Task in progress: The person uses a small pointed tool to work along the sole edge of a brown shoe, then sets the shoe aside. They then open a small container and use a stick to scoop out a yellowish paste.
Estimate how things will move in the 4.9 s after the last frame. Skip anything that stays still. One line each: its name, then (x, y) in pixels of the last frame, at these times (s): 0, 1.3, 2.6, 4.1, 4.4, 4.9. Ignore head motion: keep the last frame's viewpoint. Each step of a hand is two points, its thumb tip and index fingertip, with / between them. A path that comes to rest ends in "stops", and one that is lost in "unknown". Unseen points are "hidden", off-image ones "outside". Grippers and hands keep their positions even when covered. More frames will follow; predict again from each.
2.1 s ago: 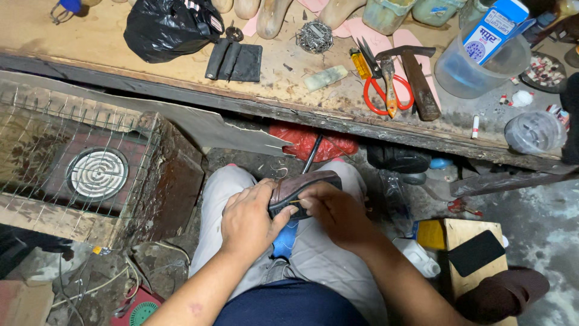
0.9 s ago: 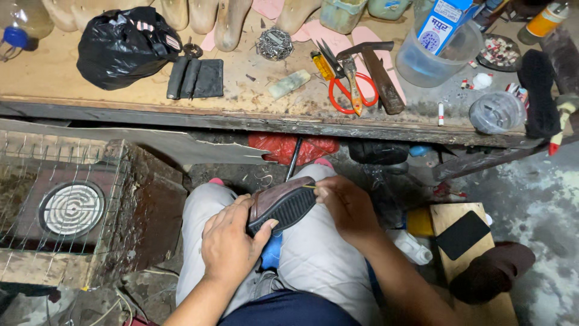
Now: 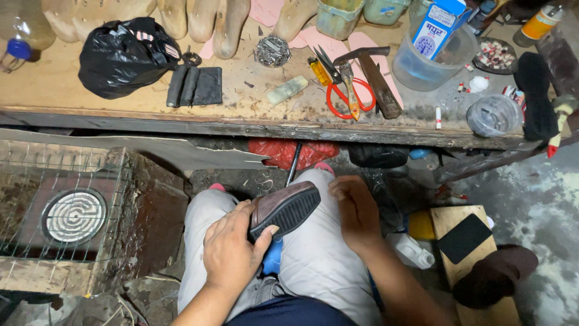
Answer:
brown leather shoe on a wooden last: (274, 203) (208, 198) (164, 199) (201, 65) stops
black rubber sole: (288, 213) (275, 209) (194, 11) stops
left hand: (274, 229)/(252, 204) (192, 176)/(226, 181) (142, 188)/(185, 191) (212, 55)/(170, 58) stops
right hand: (340, 194)/(333, 191) (292, 188)/(296, 175) (228, 59)/(234, 42) (269, 122)/(264, 88) (256, 118)/(267, 94) outside

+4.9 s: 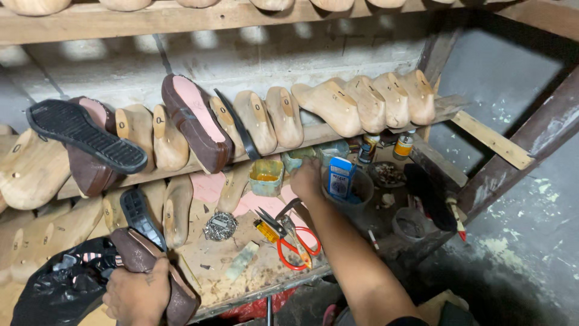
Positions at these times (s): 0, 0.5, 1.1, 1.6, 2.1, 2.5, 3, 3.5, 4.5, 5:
brown leather shoe on a wooden last: (156, 270) (150, 264) (154, 267) (153, 273) (154, 292) (132, 303) (132, 303) (132, 303) (149, 278) (151, 278)
bluish plastic tub: (333, 150) (325, 148) (314, 145) (283, 205) (273, 232) (243, 304) (239, 322) (252, 298) (319, 155) (323, 156)
left hand: (166, 261)/(124, 276) (166, 264)/(129, 279) (167, 260)/(125, 275) (165, 260)/(125, 273) (173, 252)/(126, 248) (175, 308)/(222, 292) outside/(211, 317) outside/(210, 297) (165, 317)/(136, 297) outside
right hand: (290, 166)/(300, 149) (302, 128)/(310, 119) (282, 171)/(300, 156) (272, 257)/(283, 230) (276, 301)/(282, 272) outside outside (285, 297)/(270, 290) (290, 167)/(300, 152) (290, 135)/(301, 122)

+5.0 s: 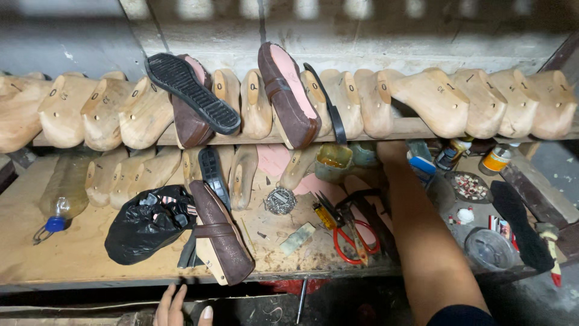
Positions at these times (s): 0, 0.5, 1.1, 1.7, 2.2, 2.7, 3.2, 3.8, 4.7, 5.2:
pale green tub with yellowish glue residue: (364, 154) (363, 154) (309, 233) outside outside outside outside outside outside outside
left hand: (208, 306)/(182, 286) (212, 314)/(193, 297) (228, 316)/(243, 294) outside/(218, 313) outside/(223, 323) outside outside outside outside outside
right hand: (374, 123)/(389, 112) (359, 145)/(367, 141) (334, 261)/(334, 256) outside/(275, 324) outside outside outside outside outside outside

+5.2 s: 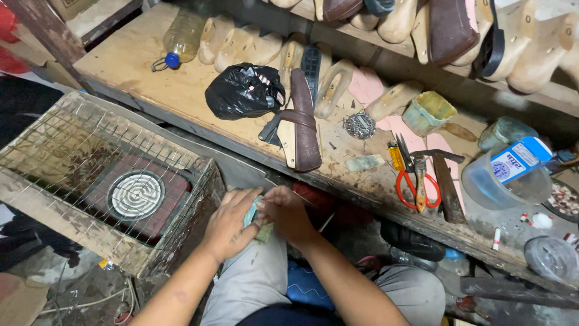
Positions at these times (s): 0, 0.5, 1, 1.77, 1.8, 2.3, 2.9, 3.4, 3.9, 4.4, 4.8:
pale green tub with yellowish glue residue: (258, 218) (249, 206) (251, 209) (269, 215) (269, 217) (269, 219) (246, 212) (264, 233) (259, 238) (261, 227) (271, 215)
left hand: (256, 223)/(259, 188) (238, 187)/(246, 180) (244, 184)/(250, 184) (262, 182)/(262, 187) (262, 182)/(262, 187) (277, 195)/(268, 191) (236, 170)/(248, 193) (266, 189)/(264, 210) (270, 190)/(264, 207) (253, 183)/(254, 188) (275, 200)/(271, 192)
right hand: (261, 202)/(264, 198) (258, 215)/(255, 212) (256, 209)/(245, 204) (268, 183)/(268, 192) (266, 183)/(267, 192) (273, 203)/(265, 210) (282, 252)/(288, 250) (272, 206)/(271, 207) (265, 223)/(277, 224) (264, 218)/(262, 222) (279, 199)/(276, 207)

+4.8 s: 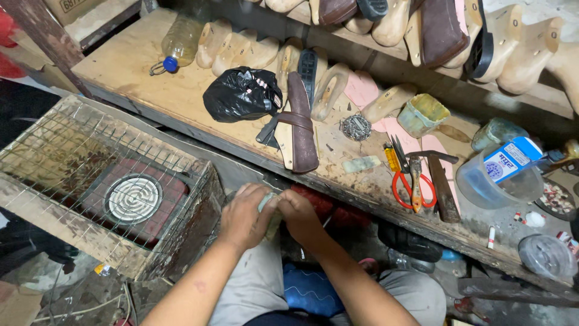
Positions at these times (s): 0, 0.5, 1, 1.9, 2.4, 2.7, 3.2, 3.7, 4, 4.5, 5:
pale green tub with yellowish glue residue: (270, 215) (274, 212) (269, 211) (268, 222) (259, 234) (258, 229) (261, 224) (253, 243) (255, 247) (255, 239) (263, 238)
yellowish strip of dried glue: hidden (281, 205) hidden hidden (263, 245) (253, 247) (266, 240) (260, 252) (262, 256) (265, 241) (271, 247)
left hand: (274, 200)/(269, 192) (267, 183)/(270, 189) (280, 204)/(266, 190) (279, 204)/(271, 207) (261, 194)/(259, 210) (254, 189)/(253, 201) (249, 182)/(252, 191) (251, 203)/(250, 216) (259, 207)/(259, 216) (248, 201)/(249, 213) (252, 205)/(249, 212)
right hand: (277, 200)/(275, 208) (290, 206)/(290, 208) (275, 201)/(277, 198) (276, 220)/(282, 224) (260, 220)/(267, 233) (255, 262)/(269, 266) (257, 223)/(259, 232) (263, 219)/(266, 231) (263, 259)/(274, 263) (280, 254)/(280, 254) (269, 234)/(266, 223)

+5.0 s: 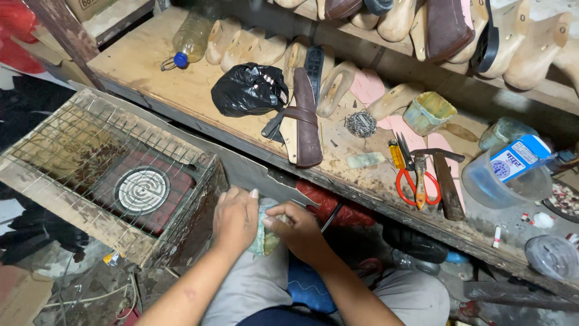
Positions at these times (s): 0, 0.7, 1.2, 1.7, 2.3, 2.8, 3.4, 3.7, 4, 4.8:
pale green tub with yellowish glue residue: (265, 228) (267, 206) (273, 212) (254, 222) (259, 219) (259, 223) (249, 211) (261, 220) (256, 226) (256, 218)
yellowish strip of dried glue: (272, 237) (261, 219) (272, 231) (257, 221) (268, 215) (264, 223) (276, 253) (273, 231) (271, 240) (258, 222)
left hand: (255, 195)/(252, 202) (258, 179)/(259, 186) (262, 189)/(265, 189) (252, 194)/(257, 202) (254, 183)/(258, 196) (249, 186)/(256, 197) (240, 172)/(243, 189) (258, 182)/(257, 197) (259, 182)/(258, 196) (254, 176)/(254, 192)
right hand: (271, 224)/(269, 213) (274, 228)/(275, 225) (269, 219)/(265, 208) (258, 200)/(250, 201) (282, 230)/(285, 231) (263, 212)/(262, 202) (272, 241)/(271, 237) (265, 203)/(263, 211) (262, 218)/(262, 225) (264, 193)/(269, 208)

